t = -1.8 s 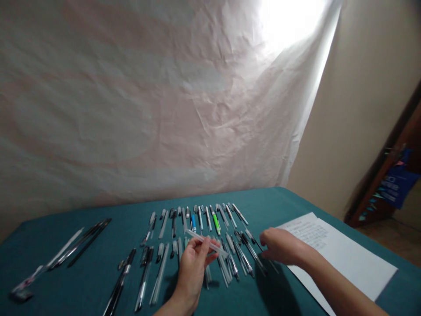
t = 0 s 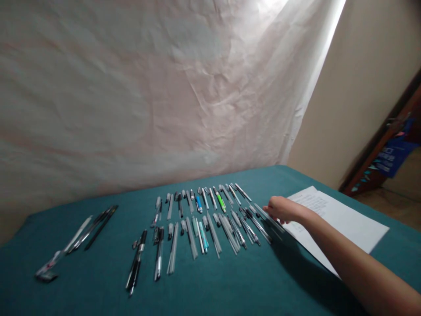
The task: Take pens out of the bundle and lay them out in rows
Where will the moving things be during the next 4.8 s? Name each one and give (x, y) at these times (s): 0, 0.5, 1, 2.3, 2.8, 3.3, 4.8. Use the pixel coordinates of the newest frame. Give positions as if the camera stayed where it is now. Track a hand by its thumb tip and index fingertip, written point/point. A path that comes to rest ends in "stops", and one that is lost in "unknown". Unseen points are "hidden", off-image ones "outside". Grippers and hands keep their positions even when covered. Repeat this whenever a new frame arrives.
clear frosted pen: (270, 219) (249, 225) stops
black pen: (101, 228) (101, 228) (101, 228) (174, 225) (175, 224) (168, 222) (133, 234)
black pen cap: (114, 209) (114, 209) (114, 209) hidden hidden (173, 197) (150, 199)
right hand: (262, 209)/(274, 221) (253, 213)/(265, 222) (194, 252)/(201, 257) (166, 208)/(161, 219) (167, 213)/(162, 225) (161, 197)/(158, 205) (145, 198)/(146, 200)

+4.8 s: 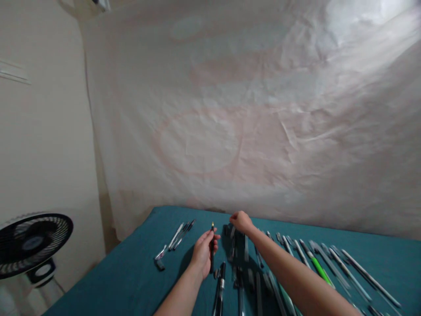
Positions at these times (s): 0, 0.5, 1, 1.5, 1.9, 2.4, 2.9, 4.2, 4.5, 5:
black pen: (212, 249) (220, 250) (232, 255) (239, 259) (241, 258) (241, 259) (242, 260) (209, 254) (210, 254) (215, 254)
black pen cap: (231, 221) (229, 226) (227, 231) stops
left hand: (214, 233)/(216, 230) (226, 233)/(227, 232) (237, 236)/(242, 242) (241, 240)/(247, 245) (242, 240)/(248, 245) (243, 241)/(249, 246) (244, 243)/(250, 247) (213, 234)/(215, 234) (214, 235)/(216, 235) (220, 235)/(222, 238)
right hand: (230, 220)/(230, 221) (225, 220)/(226, 228) (238, 227)/(235, 233) (247, 229)/(240, 233) (247, 227)/(247, 235) (247, 233)/(241, 234) (251, 225)/(247, 226) (229, 235)/(225, 237) (229, 236)/(224, 237) (219, 224)/(218, 230)

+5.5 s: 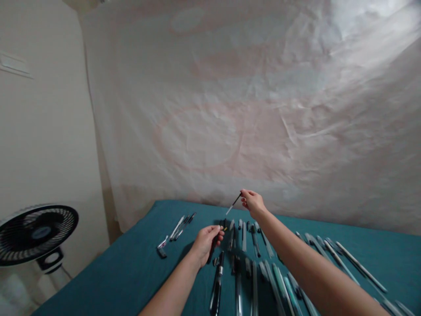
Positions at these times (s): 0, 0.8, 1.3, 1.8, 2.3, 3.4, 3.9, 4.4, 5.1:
black pen: (213, 246) (212, 236) (223, 235) stops
thin ink refill: (234, 204) (226, 220) hidden hidden hidden hidden hidden hidden hidden
clear pen with dark grip: (184, 226) (184, 226) (184, 226) (190, 223) (217, 227) (265, 272) (265, 273) (263, 270) (204, 244)
translucent pen cap with black clip: (191, 217) (191, 217) (191, 217) (195, 217) (222, 213) (272, 260) (271, 262) (275, 246) (222, 218)
left hand: (220, 227)/(223, 229) (217, 219)/(215, 220) (218, 223)/(215, 220) (194, 224)/(192, 222) (220, 226)/(222, 226) (271, 263)/(276, 278) (273, 265)/(277, 283) (268, 262)/(272, 278) (208, 229)/(209, 225)
right hand: (241, 191)/(239, 193) (231, 213)/(231, 218) (245, 263)/(239, 268) unknown

